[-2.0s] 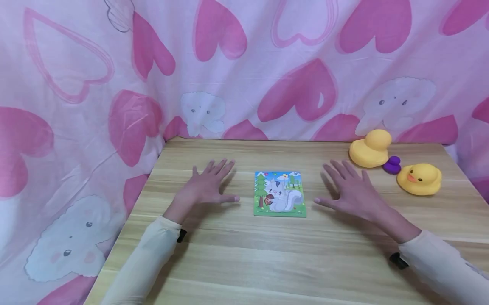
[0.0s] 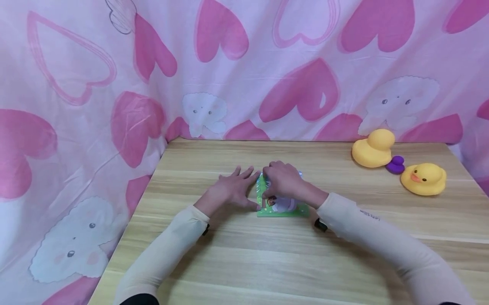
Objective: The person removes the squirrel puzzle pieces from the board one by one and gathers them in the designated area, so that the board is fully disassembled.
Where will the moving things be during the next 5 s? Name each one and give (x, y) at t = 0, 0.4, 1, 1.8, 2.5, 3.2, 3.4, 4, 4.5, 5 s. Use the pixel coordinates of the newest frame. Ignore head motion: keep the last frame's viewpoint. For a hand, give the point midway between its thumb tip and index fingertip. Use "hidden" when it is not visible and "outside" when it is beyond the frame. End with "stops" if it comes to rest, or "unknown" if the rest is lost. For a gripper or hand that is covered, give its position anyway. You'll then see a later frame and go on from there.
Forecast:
treetop corner puzzle piece: (264, 180) (265, 180) (267, 180) (268, 179) (279, 173) (318, 176) stops
right hand: (265, 190) (265, 188) (267, 184) (267, 182) (279, 174) (320, 176) (320, 176) (286, 180) (279, 185) (278, 184)

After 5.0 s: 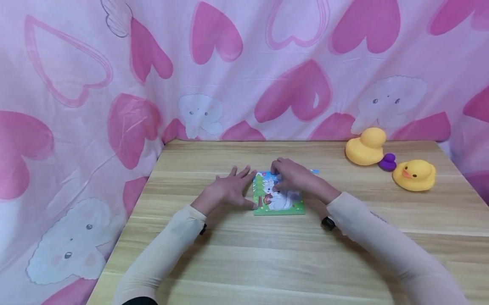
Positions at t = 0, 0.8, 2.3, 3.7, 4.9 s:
blue sky puzzle piece: (275, 177) (277, 176) (329, 177) hidden hidden
right hand: (274, 183) (278, 180) (331, 177) (290, 182) (291, 180)

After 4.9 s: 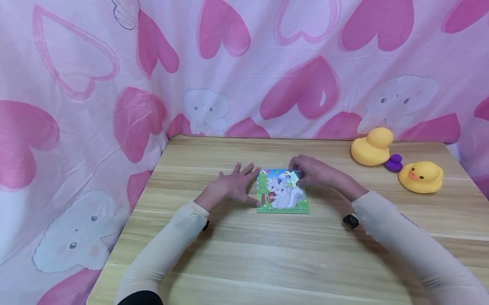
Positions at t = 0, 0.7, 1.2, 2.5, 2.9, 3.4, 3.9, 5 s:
small trees corner puzzle piece: (294, 176) (328, 170) (354, 177) (357, 179) stops
right hand: (295, 179) (332, 170) (357, 178) (299, 186) (275, 194) (268, 192) (268, 193) (272, 191)

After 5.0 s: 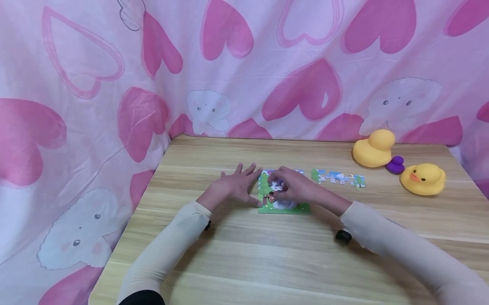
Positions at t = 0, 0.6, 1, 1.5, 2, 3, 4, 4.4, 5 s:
tree and squirrel face puzzle piece: (271, 187) (313, 190) (322, 193) hidden hidden hidden hidden hidden (321, 193)
white squirrel body puzzle piece: (283, 190) (283, 190) (283, 190) (283, 190) (283, 190) (284, 189) (284, 188) (296, 188) (340, 193)
right hand: (273, 191) (314, 192) (322, 196) (311, 192) (282, 193) (282, 191) (284, 189) (297, 185) (342, 191)

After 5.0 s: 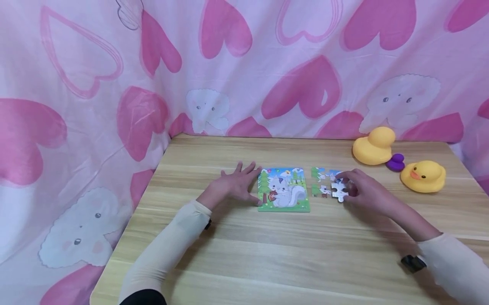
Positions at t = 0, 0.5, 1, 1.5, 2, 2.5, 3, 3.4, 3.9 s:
squirrel tail puzzle piece: (300, 189) (300, 189) (300, 189) (300, 189) (298, 188) (297, 187) (297, 186) (307, 183) (347, 185)
right hand: (342, 190) (342, 192) (309, 192) (293, 193) (293, 193) (295, 190) (295, 190) (308, 184) (347, 187)

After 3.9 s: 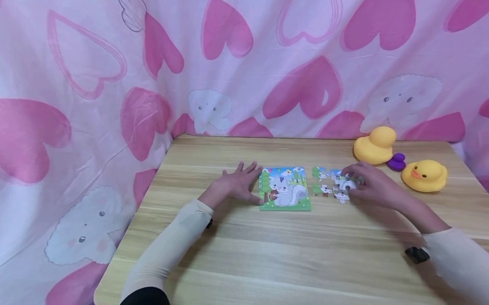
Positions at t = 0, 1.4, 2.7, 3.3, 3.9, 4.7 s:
squirrel tail puzzle piece: (348, 184) hidden (361, 196) stops
trunk and acorn puzzle piece: (268, 201) (268, 201) (268, 200) (271, 199) (270, 198) (318, 212)
right hand: (348, 186) (316, 196) (272, 199) (272, 200) (274, 199) (321, 214)

